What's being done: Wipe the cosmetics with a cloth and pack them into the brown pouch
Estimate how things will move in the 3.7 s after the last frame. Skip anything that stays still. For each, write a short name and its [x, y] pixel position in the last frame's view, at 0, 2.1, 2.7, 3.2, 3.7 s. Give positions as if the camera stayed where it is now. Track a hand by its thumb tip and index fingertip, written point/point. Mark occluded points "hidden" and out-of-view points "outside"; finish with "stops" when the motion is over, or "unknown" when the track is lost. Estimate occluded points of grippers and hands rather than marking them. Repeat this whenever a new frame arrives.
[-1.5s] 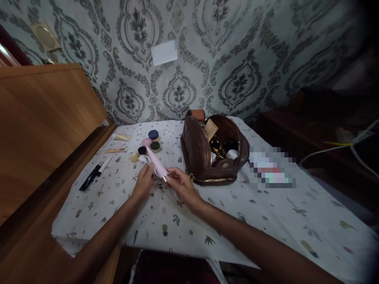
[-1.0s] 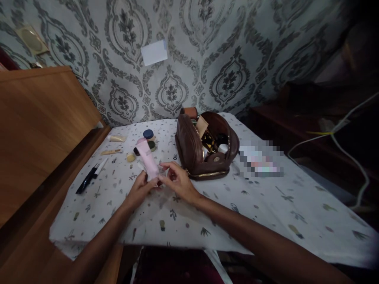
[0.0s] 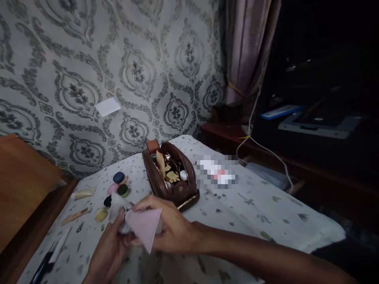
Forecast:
pink cosmetic tube: [144, 225] [181, 152] [168, 154] [163, 169] [164, 163]
white wiping cloth: [118, 208] hidden hidden hidden [123, 116]
large beige cosmetic tube: [160, 163] hidden hidden hidden [145, 134]
right hand: [132, 247]/[134, 214] [181, 149]/[178, 149] [166, 154]/[165, 152] [165, 164]/[164, 166] [165, 153]/[164, 155]

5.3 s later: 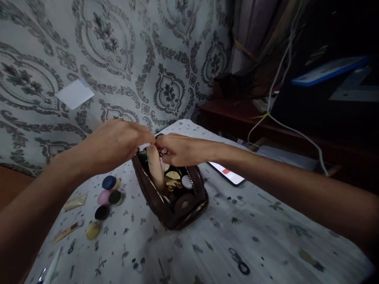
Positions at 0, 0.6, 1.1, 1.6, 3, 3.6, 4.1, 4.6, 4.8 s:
white wiping cloth: [144, 146] [139, 142] [142, 156] [141, 156] [139, 148] [152, 145] [157, 147] [154, 146] [153, 145]
large beige cosmetic tube: [156, 168] [155, 164] [158, 150] [155, 161] [158, 128] [159, 140] [165, 148] stops
left hand: [134, 143]/[148, 147] [140, 141]/[151, 135] [134, 157]/[154, 150] [136, 158]/[153, 151] [140, 149]/[150, 143] [152, 147]/[157, 143] [159, 150]/[162, 144] [155, 147]/[160, 145] [153, 146]/[160, 143]
right hand: [163, 158]/[159, 160] [156, 149]/[155, 152] [163, 129]/[165, 135] [162, 146]/[161, 151] [167, 116]/[162, 114] [164, 142]/[158, 140] [176, 154]/[165, 152] [173, 152]/[172, 153] [171, 154]/[171, 154]

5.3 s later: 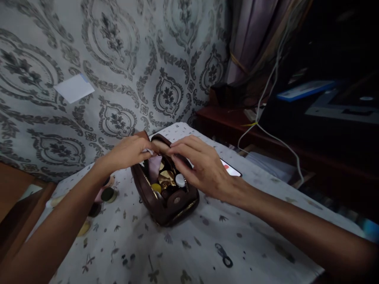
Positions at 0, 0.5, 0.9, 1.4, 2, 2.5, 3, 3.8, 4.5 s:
white wiping cloth: [148, 153] [146, 159] [144, 158] [135, 146] [140, 153] [139, 155] [133, 154] [132, 158] [129, 156]
left hand: [149, 153]/[154, 155] [144, 158]/[143, 162] [146, 158]/[143, 161] [139, 148]/[142, 149] [139, 154]/[143, 156] [138, 158]/[145, 159] [143, 156]/[147, 153] [141, 153]/[141, 157] [134, 147]/[140, 143]
right hand: [174, 155]/[168, 158] [177, 153]/[171, 156] [179, 154]/[174, 157] [162, 156]/[159, 160] [159, 167]/[155, 165] [160, 167]/[155, 165] [160, 164]/[157, 164] [159, 164]/[160, 168] [163, 163]/[162, 163]

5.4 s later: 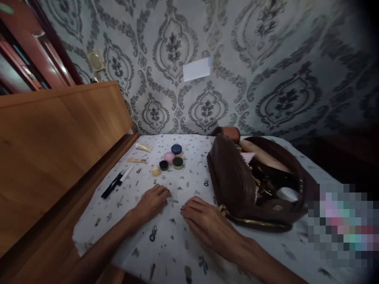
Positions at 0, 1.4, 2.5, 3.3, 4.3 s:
white wiping cloth: [168, 198] [162, 198] [162, 187] [167, 193] [166, 196]
black tube with silver cap: [112, 185] [173, 196] [182, 209] [186, 200] [187, 198]
left hand: [163, 198]/[171, 200] [176, 196]/[173, 192] [173, 185]/[163, 195] [173, 186]/[175, 183] [171, 181]/[167, 191]
right hand: [184, 215]/[183, 224] [175, 221]/[173, 206] [193, 218]/[184, 206] [197, 204]/[195, 202] [196, 204]/[195, 203]

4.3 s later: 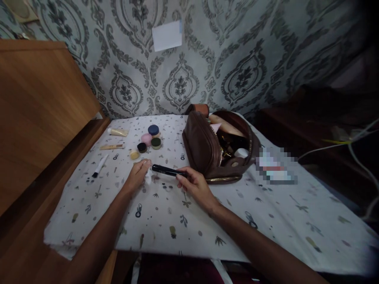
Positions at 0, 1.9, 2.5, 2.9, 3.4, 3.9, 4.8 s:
white wiping cloth: [148, 175] [153, 171] [163, 184] [157, 179] [170, 184] [149, 173] [161, 174]
black tube with silver cap: [168, 171] [162, 178] [166, 165] [164, 178] [158, 180] [163, 176] [159, 169]
left hand: [151, 160]/[148, 170] [153, 159]/[155, 162] [170, 170]/[168, 170] [164, 183]/[160, 181] [172, 185]/[168, 182] [157, 174]/[151, 175] [156, 163]/[160, 168]
right hand: [176, 175]/[175, 175] [172, 187]/[179, 198] [167, 183]/[176, 197] [174, 177]/[174, 169] [171, 183]/[173, 185] [175, 175]/[177, 182] [166, 187]/[172, 189]

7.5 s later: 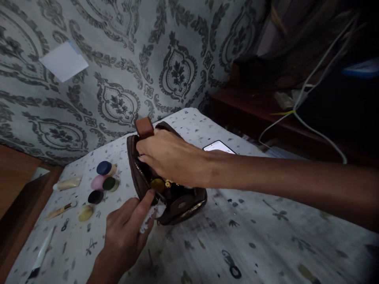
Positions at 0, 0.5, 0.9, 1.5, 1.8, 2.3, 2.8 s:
white wiping cloth: [152, 216] [147, 219] [148, 219] [135, 227] [122, 224] [109, 242] hidden
left hand: [148, 209]/[153, 193] [150, 210]/[152, 193] [149, 211]/[152, 194] [137, 221]/[135, 199] [120, 227]/[127, 210] [107, 245]/[109, 243] [64, 214]/[71, 200]

